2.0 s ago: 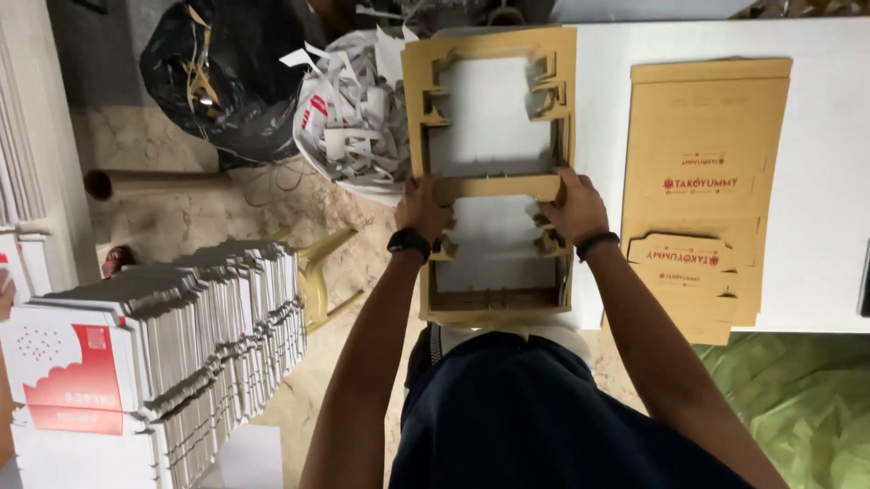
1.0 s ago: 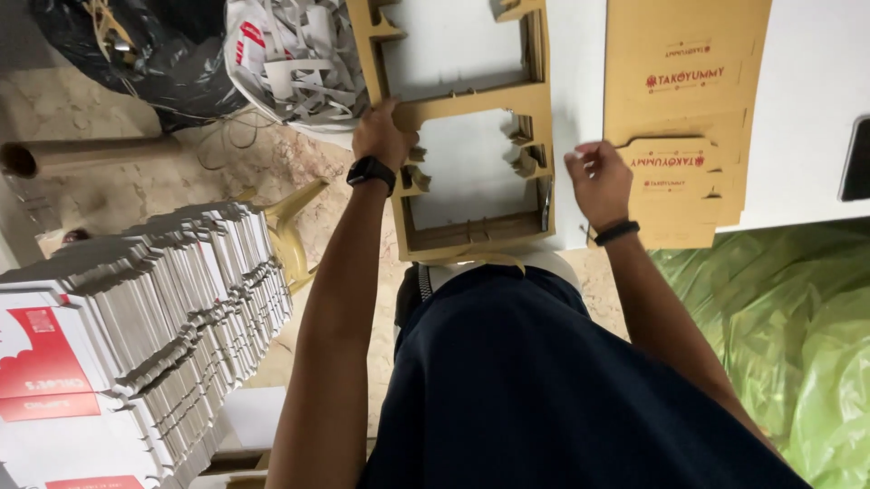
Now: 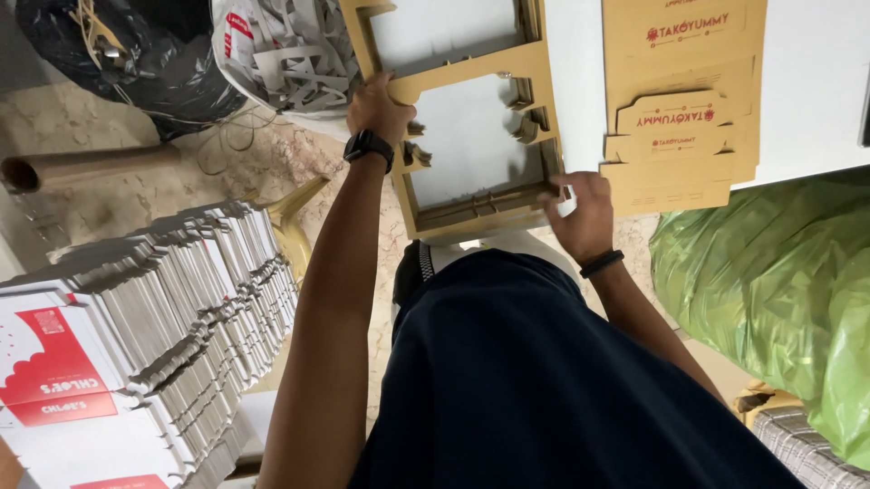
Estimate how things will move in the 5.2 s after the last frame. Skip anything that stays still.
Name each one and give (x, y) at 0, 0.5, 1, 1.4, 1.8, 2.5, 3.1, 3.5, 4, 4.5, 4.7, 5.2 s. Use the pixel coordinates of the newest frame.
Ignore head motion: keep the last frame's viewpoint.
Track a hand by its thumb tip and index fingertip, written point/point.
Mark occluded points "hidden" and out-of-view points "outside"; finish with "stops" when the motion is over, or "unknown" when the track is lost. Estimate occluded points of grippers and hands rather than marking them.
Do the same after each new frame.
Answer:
right hand: (546, 193)/(553, 182) (511, 225)/(513, 213) (505, 230)/(515, 215) (488, 260)/(512, 214) (493, 225)/(505, 213) (493, 229)/(502, 213) (489, 231)/(517, 227) (500, 228)/(493, 203) (524, 180)/(521, 154) outside outside outside

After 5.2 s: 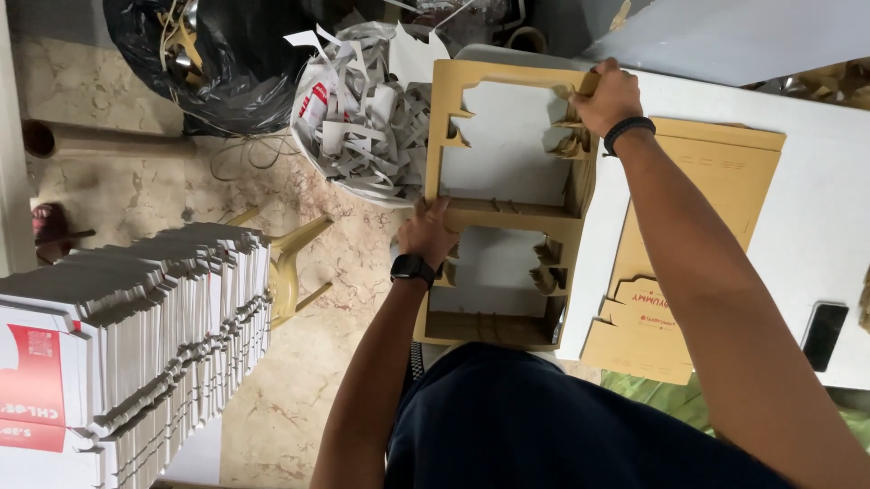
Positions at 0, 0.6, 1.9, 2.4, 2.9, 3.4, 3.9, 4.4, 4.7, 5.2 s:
bunch of die-cut Takoyummy box blanks: (644, 326) (644, 326) (644, 326) (644, 326) (654, 325) (673, 344) (736, 437) outside outside outside
left hand: (454, 233)/(447, 197) (449, 233)/(446, 198) (451, 230)/(447, 200) (467, 244)/(457, 174) (388, 318)/(356, 295) (399, 384)/(388, 365) (440, 401)/(432, 386) outside outside outside
right hand: (572, 94)/(598, 73) (573, 103)/(591, 75) (580, 160)/(583, 144) (608, 227)/(640, 206) (666, 363)/(655, 373) (676, 371)/(664, 374) (739, 447)/(754, 447) outside outside outside

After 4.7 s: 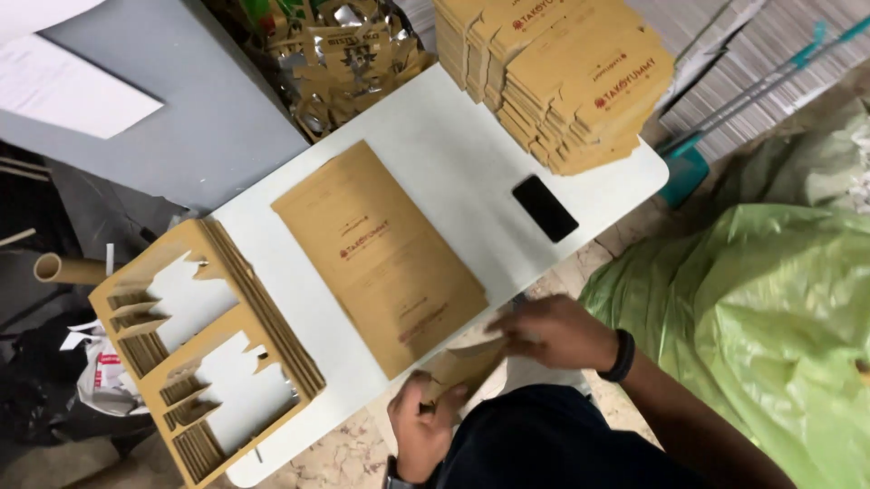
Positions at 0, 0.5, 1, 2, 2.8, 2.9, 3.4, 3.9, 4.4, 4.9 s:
bunch of die-cut Takoyummy box blanks: (459, 369) (566, 35) outside (486, 25) stops
left hand: (458, 388)/(437, 389) (500, 103)/(474, 108) outside (400, 355)/(369, 367) (393, 366)/(384, 373) (383, 370)/(377, 374) (373, 354)/(375, 360) (374, 346)/(373, 357) (370, 340)/(361, 347) (352, 329)/(351, 341)
right hand: (500, 351)/(488, 333) (603, 48)/(597, 30) outside (525, 185)/(520, 176) (458, 304)/(472, 286) (455, 307)/(473, 290) (425, 308)/(444, 285) (439, 288)/(446, 277) (438, 292)/(445, 285) (416, 288)/(426, 283)

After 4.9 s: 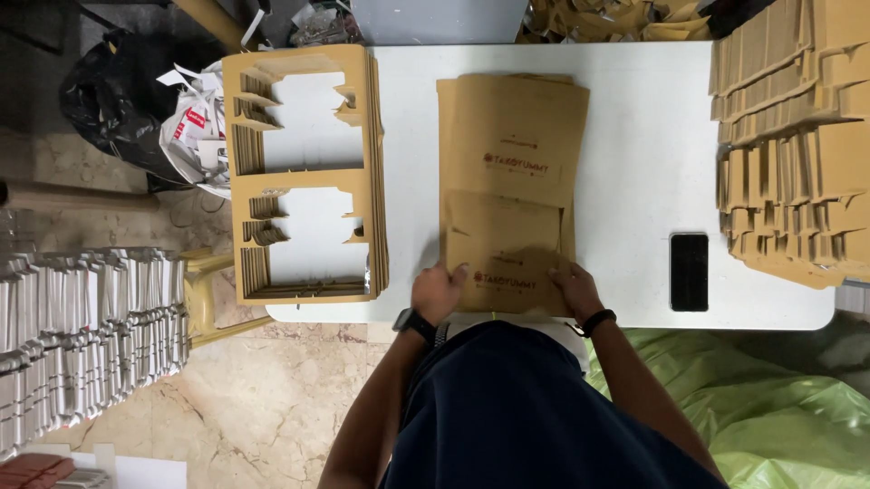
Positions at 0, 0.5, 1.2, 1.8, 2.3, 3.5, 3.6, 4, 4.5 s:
rectangular Takoyummy printed cardboard sheet: (514, 190) (508, 195) (507, 192) (508, 188) (509, 188) (508, 225) stops
left hand: (467, 265)/(451, 269) (463, 268)/(452, 265) (470, 265)/(453, 264) (453, 276)/(434, 273) (463, 291)/(446, 279) (467, 337)/(444, 314) (471, 348)/(443, 313) (462, 349)/(446, 321) (463, 319)/(453, 320)
right hand: (544, 266)/(549, 264) (556, 259)/(565, 256) (555, 257)/(568, 253) (569, 268)/(582, 265) (564, 286)/(579, 281) (559, 319)/(580, 314) (551, 327)/(580, 308) (554, 346)/(566, 310) (558, 345)/(569, 311)

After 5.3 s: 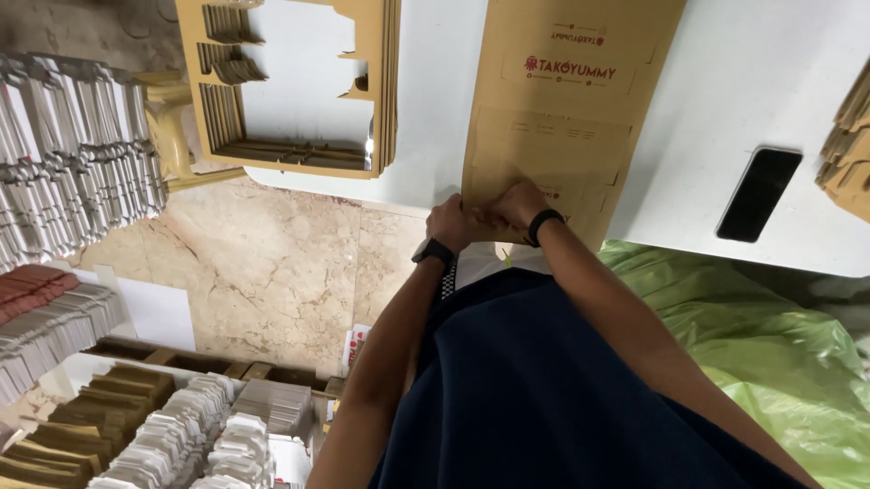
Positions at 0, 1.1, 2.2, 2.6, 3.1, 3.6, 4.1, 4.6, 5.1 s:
rectangular Takoyummy printed cardboard sheet: (560, 98) (568, 97) (583, 72) (576, 76) (576, 76) (575, 73) (586, 82) (575, 85) (570, 83)
left hand: (477, 211)/(465, 213) (499, 197)/(492, 187) (492, 168)/(481, 163) (486, 176)/(475, 159) (490, 180)/(463, 158) (485, 182)/(461, 162) (515, 161)/(509, 148) (498, 190)/(479, 179) (493, 195)/(472, 185)
right hand: (474, 212)/(495, 225) (609, 210)/(622, 205) (619, 192)/(643, 175) (611, 200)/(635, 180) (614, 199)/(635, 180) (608, 197)/(630, 181) (633, 183)/(639, 176) (531, 204)/(538, 207) (498, 204)/(513, 216)

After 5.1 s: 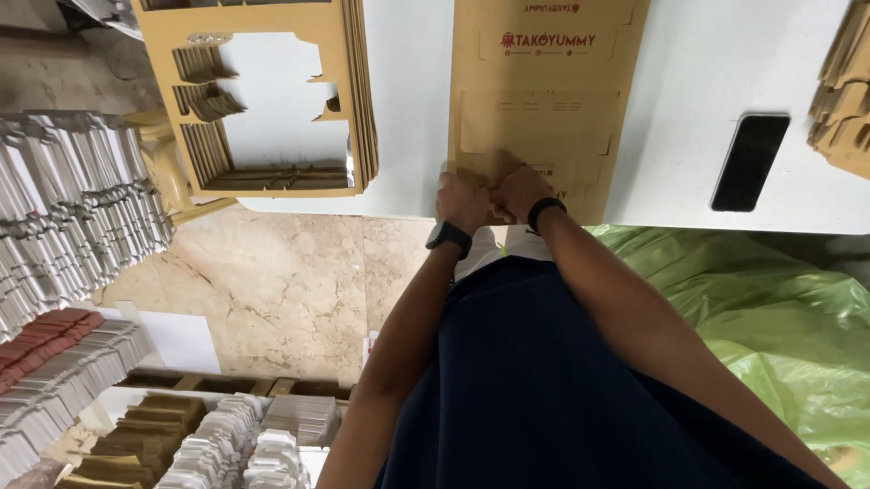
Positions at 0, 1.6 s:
left hand: (480, 195)/(459, 187) (472, 164)/(458, 160)
right hand: (486, 204)/(502, 215) (616, 260)/(645, 234)

